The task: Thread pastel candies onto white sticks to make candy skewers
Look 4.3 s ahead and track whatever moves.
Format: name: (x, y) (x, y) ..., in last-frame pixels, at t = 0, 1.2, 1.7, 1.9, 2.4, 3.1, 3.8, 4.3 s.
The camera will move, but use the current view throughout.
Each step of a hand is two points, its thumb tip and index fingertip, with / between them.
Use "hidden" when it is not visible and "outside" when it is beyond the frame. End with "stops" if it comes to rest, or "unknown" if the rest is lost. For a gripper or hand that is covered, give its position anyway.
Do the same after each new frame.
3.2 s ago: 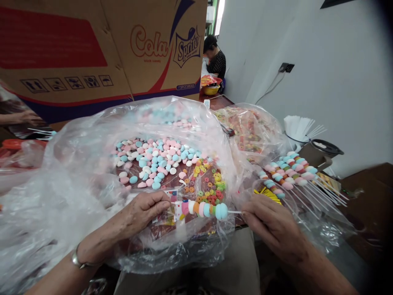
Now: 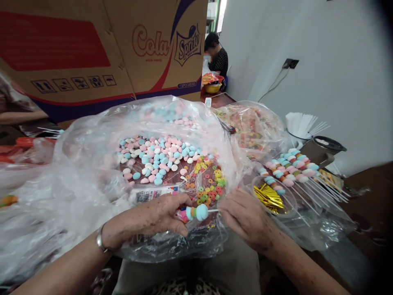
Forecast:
pastel candy skewer: (186, 214) (176, 219) (177, 213) (177, 215) (174, 216) (174, 213) (175, 208) (166, 191)
clear printed candy wrapper: (176, 216) (164, 221) (166, 214) (166, 215) (169, 217) (170, 213) (173, 208) (159, 188)
left hand: (191, 235)/(195, 214) (174, 256)/(180, 233) (180, 244)/(183, 221) (176, 236)/(187, 221) (181, 237)/(183, 222) (181, 221)/(187, 209) (180, 219)/(187, 206) (163, 175)/(170, 177)
right hand: (223, 208)/(220, 216) (214, 207)/(211, 216) (213, 202)/(215, 215) (213, 204)/(219, 217) (205, 206)/(207, 217) (206, 212)/(210, 226) (206, 207)/(207, 220) (202, 206)/(196, 212)

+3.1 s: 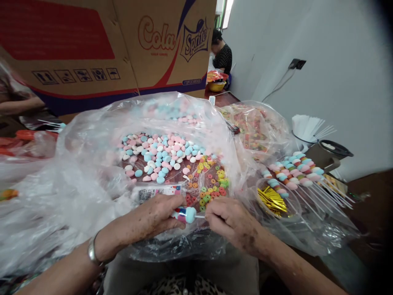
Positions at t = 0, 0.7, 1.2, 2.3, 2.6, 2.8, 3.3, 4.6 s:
pastel candy skewer: (178, 214) (179, 209) (171, 191) (166, 194) (167, 189) (165, 196) (168, 193) (170, 193)
clear printed candy wrapper: (174, 214) (176, 209) (164, 187) (162, 191) (162, 184) (161, 192) (165, 189) (168, 189)
left hand: (185, 222)/(191, 210) (184, 219)/(190, 207) (168, 174)/(174, 177) (167, 174)/(167, 182) (153, 177)/(165, 172) (161, 173)/(165, 175) (169, 167)/(169, 174) (164, 169)/(169, 173)
right hand: (211, 213)/(214, 228) (211, 209)/(212, 222) (206, 208)/(200, 214) (189, 212)/(191, 225) (188, 216)/(189, 225) (183, 219)/(184, 232) (186, 219)/(180, 229) (190, 216)/(185, 228)

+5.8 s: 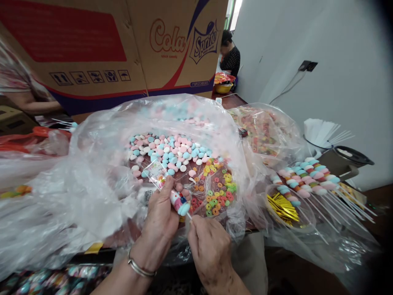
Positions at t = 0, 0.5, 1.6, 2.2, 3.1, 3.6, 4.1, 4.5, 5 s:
pastel candy skewer: (174, 197) (180, 192) (177, 193) (173, 195) (180, 177) (181, 185) (165, 228) hidden hidden
clear printed candy wrapper: (170, 192) (178, 188) (176, 191) (173, 195) (180, 177) (181, 185) (165, 228) hidden hidden
left hand: (174, 175)/(174, 182) (178, 177)/(181, 184) (191, 182)/(189, 192) (175, 175)/(178, 183) (201, 193)/(203, 213) (213, 233)/(217, 236) (191, 208)/(186, 201) (196, 210)/(196, 217) unknown
right hand: (198, 222)/(191, 225) (196, 213)/(194, 225) (194, 219)/(188, 215) (200, 225)/(197, 221) (195, 221)/(192, 229) (201, 201)/(199, 208) (196, 220)/(194, 224) (206, 212)/(206, 218) (265, 191)/(258, 193)

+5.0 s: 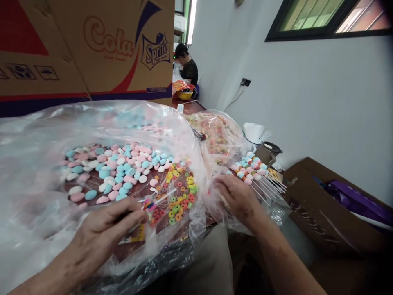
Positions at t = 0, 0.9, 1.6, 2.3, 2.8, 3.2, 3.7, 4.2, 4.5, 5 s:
pastel candy skewer: hidden (134, 246) (137, 252) (137, 256) (142, 256) (153, 251) (149, 238) (137, 243) (133, 254) (133, 258)
clear printed candy wrapper: hidden (134, 246) (137, 252) (137, 256) (142, 256) (153, 251) (149, 238) (137, 243) (133, 254) (133, 258)
gold twist tie: hidden hidden hidden hidden (232, 184) (165, 212) (162, 207) (159, 211) (159, 207) (160, 200)
right hand: (217, 187)/(212, 190) (237, 192)/(233, 195) (237, 189)/(235, 194) (237, 197)/(236, 202) (233, 188)/(231, 193) (172, 214)/(173, 233) (167, 207)/(164, 223) (163, 221)/(161, 220) (157, 241)/(158, 238) (157, 238)/(159, 240)

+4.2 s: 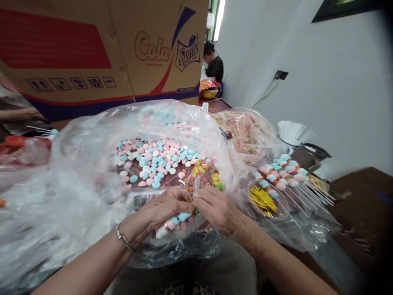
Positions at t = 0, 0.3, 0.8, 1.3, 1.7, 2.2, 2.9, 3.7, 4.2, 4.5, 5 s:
pastel candy skewer: (173, 223) (169, 231) (169, 234) (169, 232) (168, 230) (165, 181) (139, 187) (104, 215) outside hidden hidden
clear printed candy wrapper: (173, 223) (169, 231) (169, 234) (169, 232) (168, 230) (165, 181) (139, 187) (104, 215) outside hidden hidden
gold twist tie: (191, 199) (192, 196) (192, 190) (193, 184) (182, 192) (167, 209) hidden hidden hidden hidden hidden
clear printed candy wrapper: (149, 198) (149, 198) (149, 198) (149, 198) (149, 198) (149, 198) (149, 198) (149, 198) (149, 198) (149, 198) (162, 207)
left hand: (198, 211)/(195, 210) (190, 230)/(194, 234) (188, 233)/(191, 237) (189, 195)/(192, 193) (153, 174)/(168, 212) (167, 181)/(166, 179) (140, 185)/(138, 187) (106, 208)/(92, 205) unknown
right hand: (196, 208)/(192, 207) (190, 224)/(189, 222) (188, 222)/(190, 225) (199, 177)/(196, 186) (187, 193)/(187, 204) (171, 203)/(169, 214) (166, 204)/(158, 203) (116, 245)/(114, 246) (176, 234)/(168, 229) unknown

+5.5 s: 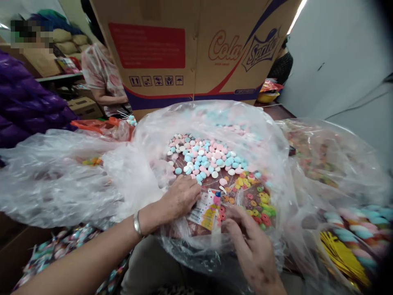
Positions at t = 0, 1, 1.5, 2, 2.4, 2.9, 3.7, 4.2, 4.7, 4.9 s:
clear printed candy wrapper: (201, 206) (214, 213) (224, 211) (221, 213) (221, 211) (215, 209) (215, 217) (212, 235) (204, 230) (208, 228)
pastel candy skewer: (347, 239) (347, 239) (347, 239) (347, 239) outside (277, 229) (254, 231) (234, 237) (223, 235) (220, 233)
left hand: (198, 193)/(196, 199) (229, 213)/(219, 225) (235, 216)/(231, 225) (226, 211)/(222, 220) (226, 208)/(223, 218) (224, 205)/(219, 218) (228, 221)/(226, 227) (245, 251)/(240, 242) (229, 268)/(232, 245) (223, 255)/(235, 243)
right hand: (228, 220)/(225, 209) (249, 211)/(249, 231) (332, 235)/(309, 227) (392, 294)/outside outside (372, 278)/(341, 256) (323, 258)/(307, 254) (286, 246)/(274, 251) (269, 250)/(261, 258) (260, 248)/(254, 259)

